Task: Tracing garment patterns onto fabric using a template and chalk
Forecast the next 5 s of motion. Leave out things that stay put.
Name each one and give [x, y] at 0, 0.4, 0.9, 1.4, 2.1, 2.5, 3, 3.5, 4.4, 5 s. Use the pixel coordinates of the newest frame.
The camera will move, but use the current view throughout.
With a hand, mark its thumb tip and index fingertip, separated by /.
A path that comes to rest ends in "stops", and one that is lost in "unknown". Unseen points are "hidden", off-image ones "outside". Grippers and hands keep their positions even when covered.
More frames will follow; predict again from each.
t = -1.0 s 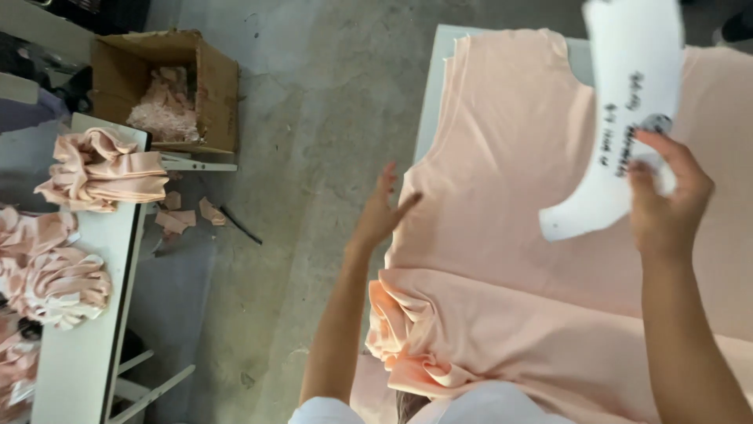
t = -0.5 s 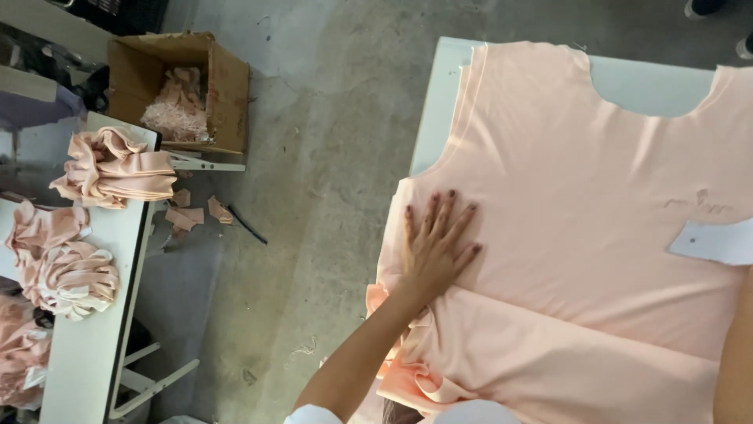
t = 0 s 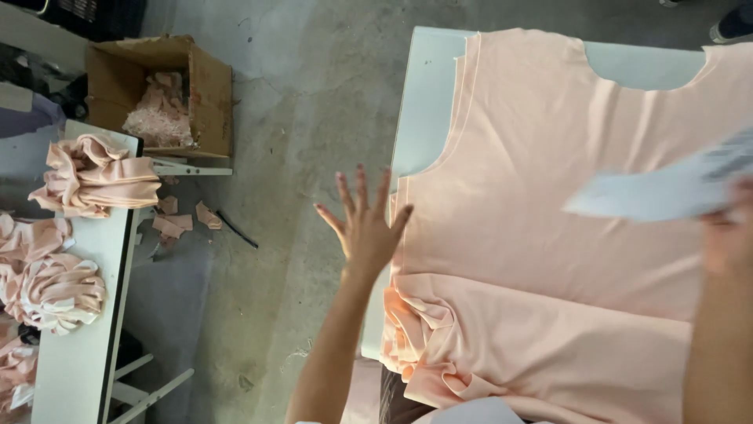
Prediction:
white curved paper template: [694, 183] [489, 133] [482, 125] [485, 125] [485, 128] [490, 125] [495, 120] [493, 118] [493, 117] [468, 100]
white tailor's chalk: [548, 167] [512, 166] [514, 145] [510, 144] [507, 146] [537, 96] [537, 69] [563, 8] [593, 129] [613, 213]
left hand: [417, 205]/[391, 165] [467, 162]/[475, 103] [441, 185]/[479, 99] [440, 184]/[482, 99] [442, 185]/[483, 100] [445, 167]/[495, 107] [451, 155]/[508, 108] [449, 147]/[506, 108] [448, 137]/[511, 104] [448, 152]/[413, 66]
right hand: [685, 162]/[730, 141] [489, 161]/[504, 124] [485, 147]/[502, 107] [484, 147]/[504, 105] [484, 150]/[505, 107] [537, 104]/[539, 80] [540, 70]/[533, 68] [562, 20]/[568, 15] [459, 202]/[454, 205] [613, 224]/[616, 201]

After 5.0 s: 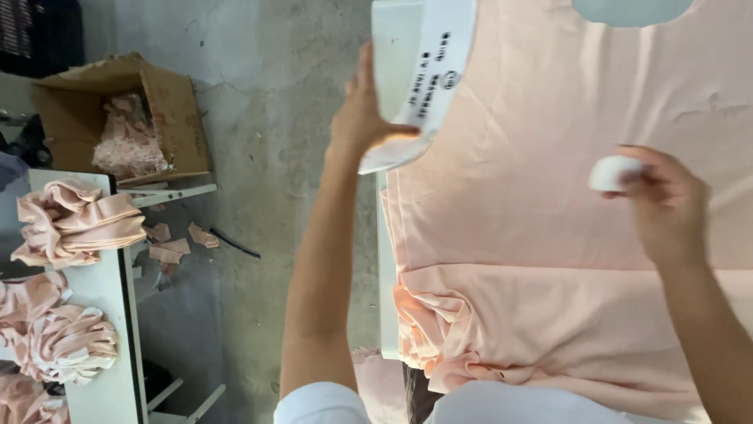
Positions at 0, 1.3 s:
white curved paper template: [435, 77] outside
white tailor's chalk: [614, 173] outside
left hand: [424, 138]/[367, 49] outside
right hand: [616, 186]/[616, 160] outside

